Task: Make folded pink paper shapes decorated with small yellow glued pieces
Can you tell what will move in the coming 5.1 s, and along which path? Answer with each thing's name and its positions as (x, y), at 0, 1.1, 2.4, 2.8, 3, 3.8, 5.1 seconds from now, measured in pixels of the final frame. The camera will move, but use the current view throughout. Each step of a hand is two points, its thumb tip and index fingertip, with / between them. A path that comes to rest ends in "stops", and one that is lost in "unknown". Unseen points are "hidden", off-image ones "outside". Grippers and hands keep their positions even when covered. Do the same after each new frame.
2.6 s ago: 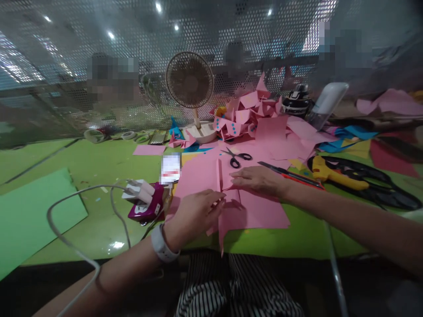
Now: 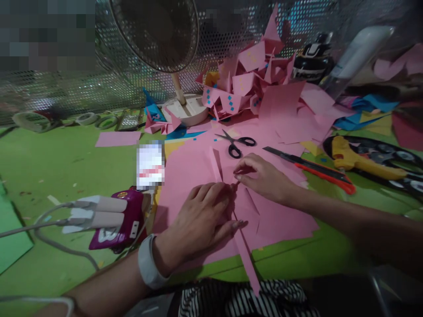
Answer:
left hand: (245, 226)/(239, 191) (247, 224)/(238, 202) (246, 189)/(226, 198) (245, 195)/(224, 201) (245, 196)/(225, 204) (236, 193)/(226, 203) (235, 217)/(233, 205)
right hand: (239, 175)/(236, 174) (238, 183)/(233, 169) (237, 178)/(236, 171) (238, 179)/(236, 172) (238, 179)/(235, 172) (240, 165)/(241, 166) (247, 193)/(247, 188)

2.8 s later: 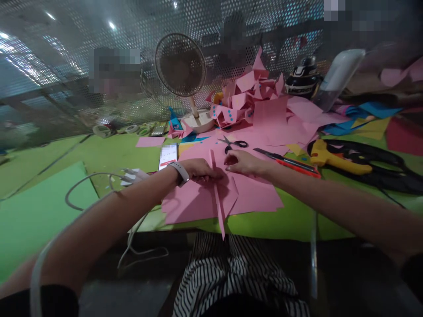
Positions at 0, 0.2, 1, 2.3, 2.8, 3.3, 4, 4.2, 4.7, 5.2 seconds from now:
left hand: (226, 178)/(211, 181) (226, 179)/(211, 182) (220, 176)/(213, 183) (217, 191)/(218, 185) (217, 196)/(220, 189) (217, 197)/(219, 191) (227, 200)/(217, 190) (226, 198)/(215, 191) (226, 197)/(218, 187) (225, 200)/(220, 187)
right hand: (227, 170)/(226, 165) (227, 170)/(226, 165) (226, 158)/(228, 160) (229, 178)/(231, 175) (229, 175)/(227, 177) (233, 179)/(227, 182) (234, 177)/(227, 178) (233, 176)/(228, 177) (231, 176)/(227, 177) (236, 180)/(229, 181)

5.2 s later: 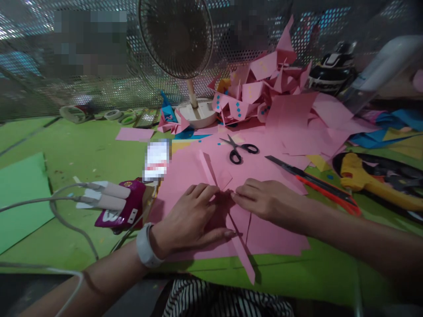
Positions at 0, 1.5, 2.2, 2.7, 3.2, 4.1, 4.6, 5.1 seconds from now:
folded pink paper shape: (233, 207) (232, 209) (230, 209) (231, 209) (231, 211) (227, 209) (224, 199) (211, 186)
left hand: (235, 239)/(225, 211) (236, 240)/(229, 208) (234, 192)/(212, 201) (234, 199)/(214, 201) (226, 201)/(209, 202) (213, 187)/(199, 198) (218, 182)/(216, 195) (214, 182)/(218, 177)
right hand: (248, 204)/(237, 202) (240, 199)/(253, 210) (238, 200)/(251, 210) (238, 202)/(251, 210) (237, 201)/(252, 210) (234, 209)/(237, 195) (240, 191)/(241, 196) (242, 205)/(219, 189)

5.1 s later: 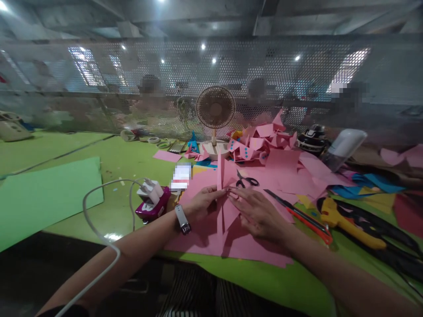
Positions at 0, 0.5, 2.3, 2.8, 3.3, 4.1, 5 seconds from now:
folded pink paper shape: (225, 195) (225, 193) (228, 190) (229, 191) (228, 189) (228, 187) (225, 184)
left hand: (228, 192)/(230, 191) (229, 194)/(232, 194) (226, 191)/(232, 191) (223, 188)/(230, 188) (228, 193)/(235, 189) (232, 199)/(238, 195) (229, 194)/(231, 191)
right hand: (245, 214)/(230, 198) (238, 222)/(223, 218) unknown

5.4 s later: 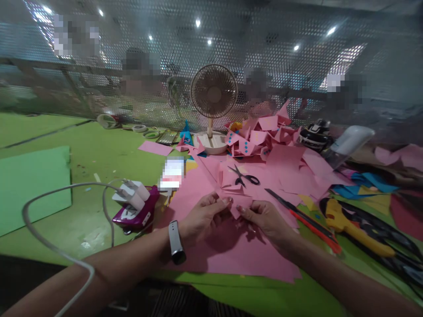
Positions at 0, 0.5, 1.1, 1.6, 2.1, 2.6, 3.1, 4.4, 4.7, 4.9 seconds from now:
folded pink paper shape: (227, 188) (226, 190) (229, 194) (228, 197) (229, 196) (231, 195) (234, 194) (243, 192) (235, 199) (232, 201)
left hand: (232, 200)/(232, 202) (230, 198)/(230, 198) (241, 214)/(243, 232) (240, 219)/(245, 232) (245, 217)/(243, 235) (246, 219)/(245, 238) (242, 212)/(245, 225) (208, 167)/(224, 176) unknown
right hand: (238, 208)/(239, 221) (241, 209)/(241, 223) (244, 207)/(241, 224) (242, 208)/(242, 226) (244, 213)/(242, 225) (247, 214)/(247, 228) (246, 215)/(247, 224) (249, 201)/(248, 207) (244, 207)/(240, 214) (239, 210)/(243, 224)

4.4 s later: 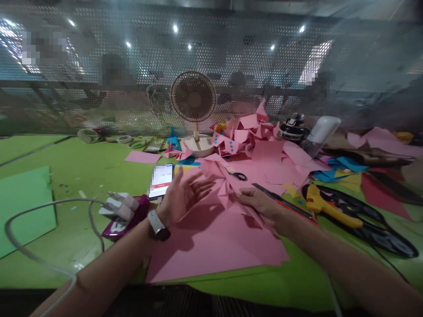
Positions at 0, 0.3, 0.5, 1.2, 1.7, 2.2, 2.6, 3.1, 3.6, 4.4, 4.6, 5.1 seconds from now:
folded pink paper shape: (228, 190) (221, 198) (218, 200) (209, 199) (212, 210) (212, 204) (208, 193) stops
right hand: (234, 198)/(234, 204) (229, 204)/(227, 212) (224, 208)/(231, 221) (233, 212)/(224, 203) (230, 229)/(219, 222) (228, 227)/(223, 223) (229, 209)/(229, 212) (228, 203)/(234, 213) (229, 204)/(233, 215) (230, 201)/(227, 210) stops

